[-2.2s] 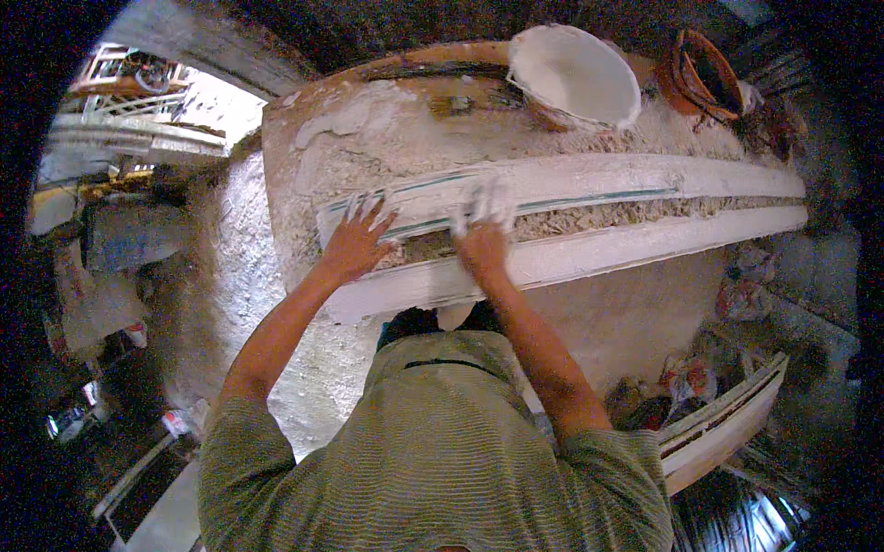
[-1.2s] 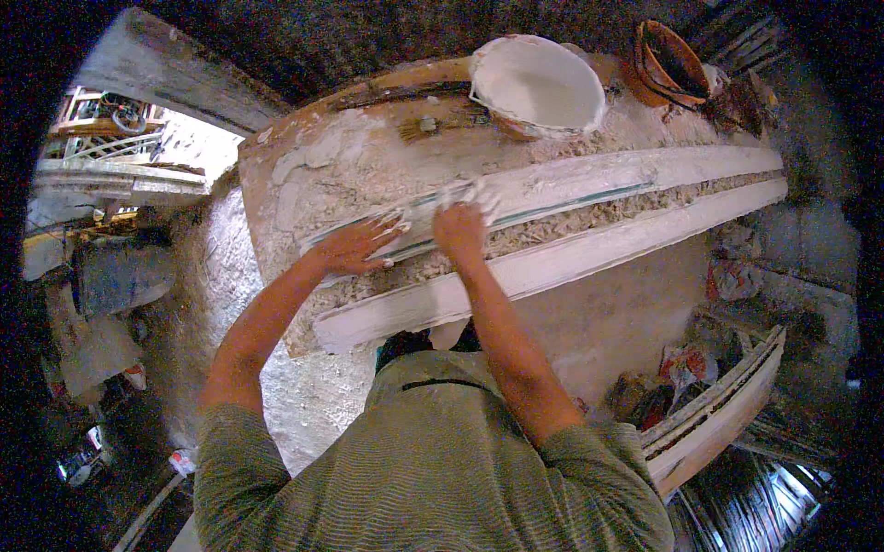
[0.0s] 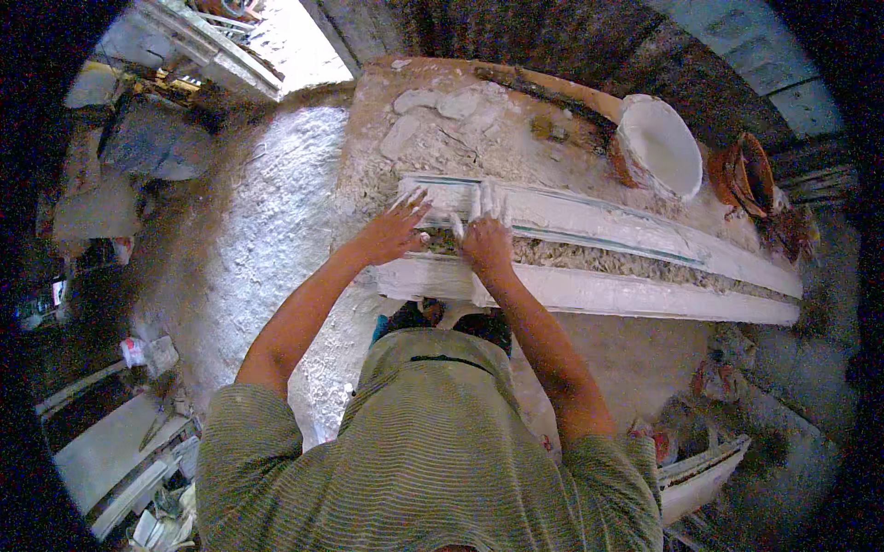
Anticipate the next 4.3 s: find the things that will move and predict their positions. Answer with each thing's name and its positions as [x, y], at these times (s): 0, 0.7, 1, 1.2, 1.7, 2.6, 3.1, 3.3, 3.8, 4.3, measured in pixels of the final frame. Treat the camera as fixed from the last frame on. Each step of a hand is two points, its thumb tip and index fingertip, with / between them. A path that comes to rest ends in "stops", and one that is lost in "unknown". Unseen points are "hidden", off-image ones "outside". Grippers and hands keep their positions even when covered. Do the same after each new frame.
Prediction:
left hand: [425, 238]/[429, 202] [426, 231]/[439, 195] [436, 227]/[460, 198] [447, 227]/[476, 199] [516, 234]/[540, 209] [467, 245]/[488, 219] [432, 236]/[456, 224] [492, 241]/[517, 227] [643, 265]/[655, 256] [668, 260]/[678, 245]
right hand: [453, 218]/[480, 189] [494, 224]/[495, 217] [507, 202]/[513, 191] [540, 191]/[545, 173] [570, 216]/[574, 227] [533, 241]/[548, 239] [521, 226]/[552, 207] [573, 242]/[588, 232] [660, 259]/[666, 263] [667, 259]/[674, 256]

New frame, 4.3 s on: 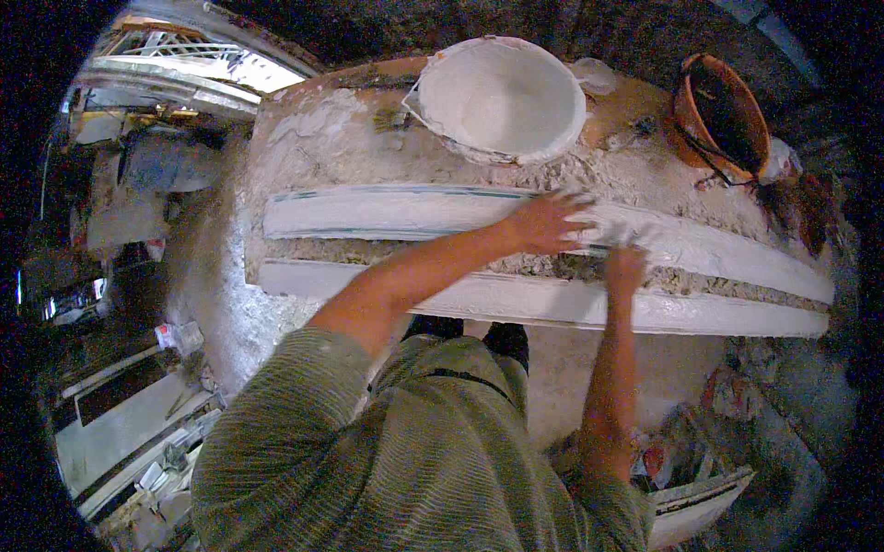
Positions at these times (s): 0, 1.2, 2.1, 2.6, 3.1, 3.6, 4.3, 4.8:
left hand: [579, 249]/[598, 228] [483, 243]/[514, 213] [668, 289]/[686, 266] [440, 256]/[467, 225] [534, 244]/[563, 212] [638, 277]/[656, 250] [360, 240]/[369, 204] [366, 246]/[385, 228]
right hand: [608, 247]/[623, 243] [648, 236]/[655, 238] [697, 260]/[701, 259] [482, 238]/[518, 204] [642, 239]/[648, 243] [684, 265]/[687, 264] [480, 240]/[521, 216] [471, 242]/[511, 214]

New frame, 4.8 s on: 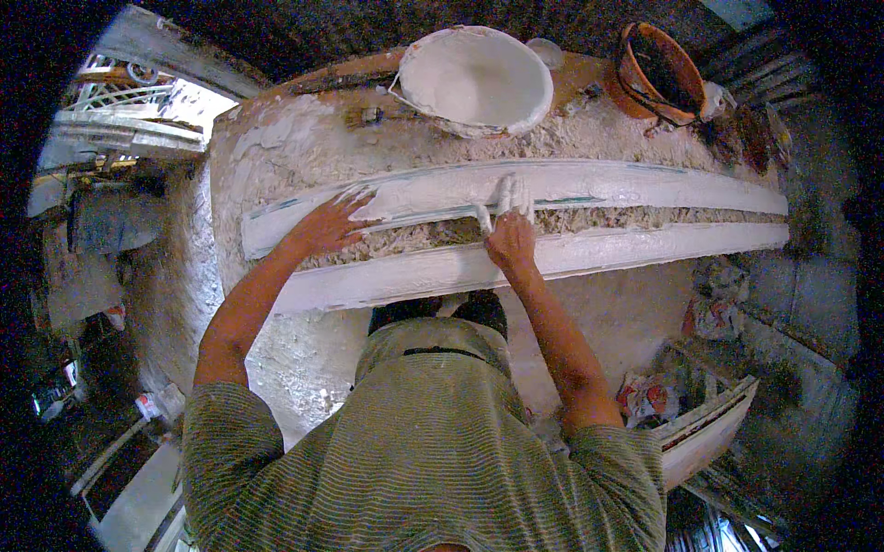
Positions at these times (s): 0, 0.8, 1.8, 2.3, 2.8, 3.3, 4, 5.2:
left hand: [363, 240]/[378, 220] [452, 217]/[469, 195] [348, 246]/[362, 227] [418, 229]/[439, 211] [622, 206]/[630, 197] [624, 213]/[628, 201] [635, 206]/[644, 187] [520, 210]/[538, 178]
right hand: [470, 214]/[500, 182] [471, 222]/[491, 214] [407, 201]/[423, 202] [524, 218]/[528, 202] [649, 187]/[648, 194] [630, 210]/[629, 213] [662, 205]/[668, 199] [644, 186]/[646, 184]

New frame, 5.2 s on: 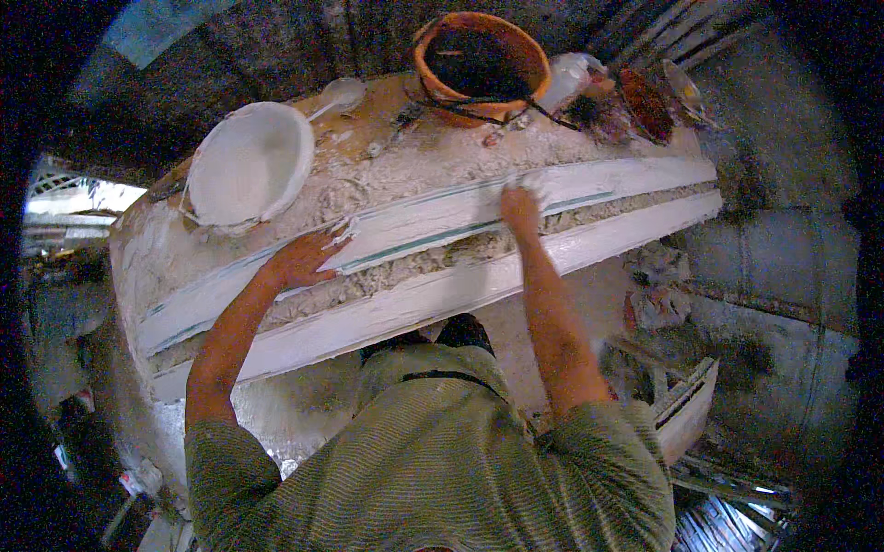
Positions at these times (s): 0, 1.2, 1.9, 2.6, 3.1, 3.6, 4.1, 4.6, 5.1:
left hand: [334, 277]/[348, 237] [625, 211]/[627, 192] [467, 246]/[479, 225] [637, 187]/[638, 176] [657, 196]/[663, 184] [618, 198]/[619, 179] [434, 252]/[425, 215] [447, 240]/[459, 203] [549, 209]/[557, 181]
right hand: [501, 200]/[506, 197] [619, 185]/[624, 186] [535, 216]/[540, 221] [664, 178]/[661, 177] [651, 190]/[653, 193] [619, 202]/[624, 200] [468, 249]/[467, 234] [570, 201]/[588, 180] [588, 178]/[588, 186]

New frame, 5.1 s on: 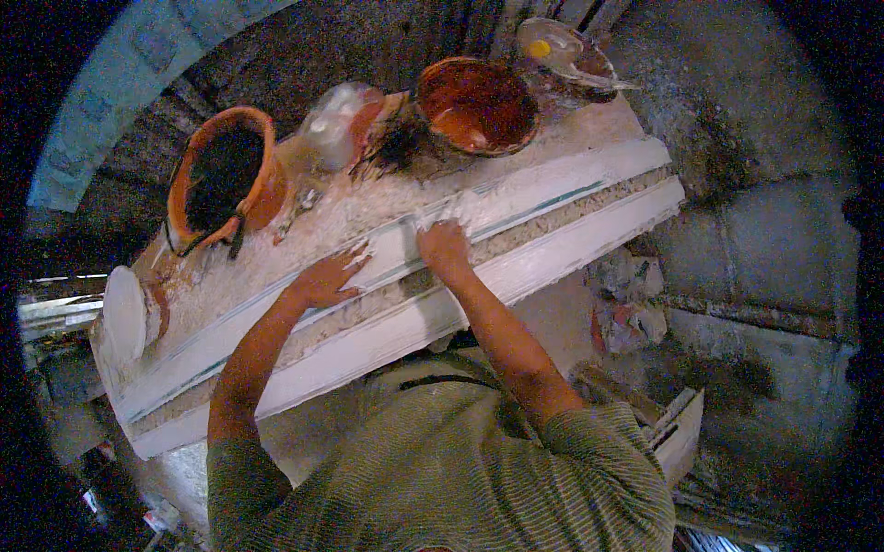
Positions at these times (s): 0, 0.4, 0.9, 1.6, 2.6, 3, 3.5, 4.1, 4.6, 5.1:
left hand: [358, 293]/[369, 254] [533, 210]/[535, 180] [521, 240]/[533, 211] [496, 231]/[501, 197] [625, 198]/[623, 178] [533, 238]/[532, 209] [570, 200]/[569, 174] [640, 189]/[639, 169] [506, 246]/[508, 215] [420, 279]/[423, 254]
right hand: [419, 233]/[434, 236] [574, 170]/[576, 173] [528, 214]/[535, 216] [590, 164]/[593, 168] [633, 162]/[637, 165] [545, 213]/[548, 206] [593, 160]/[596, 166] [648, 165]/[652, 162] [536, 216]/[546, 212] [479, 234]/[489, 227]

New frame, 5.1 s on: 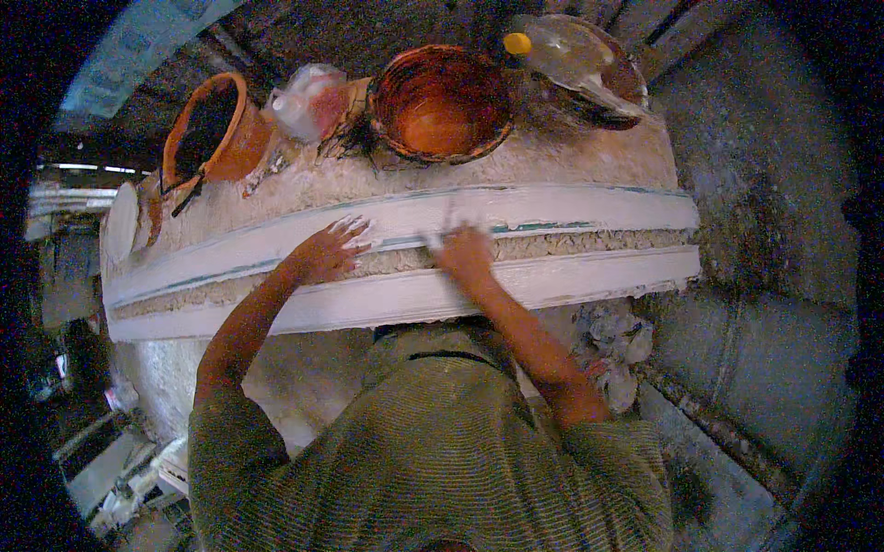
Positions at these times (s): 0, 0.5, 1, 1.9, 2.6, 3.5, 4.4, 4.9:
left hand: [356, 267]/[369, 243] [427, 248]/[447, 235] [561, 231]/[573, 219] [622, 238]/[626, 226] [679, 217]/[683, 198] [647, 214]/[634, 191] [372, 257]/[375, 232] [442, 247]/[457, 229]
right hand: [429, 240]/[451, 236] [470, 244]/[489, 247] [645, 203]/[645, 210] [636, 236]/[635, 235] [685, 220]/[688, 224] [660, 204]/[668, 206] [394, 251]/[418, 223] [536, 219]/[546, 228]

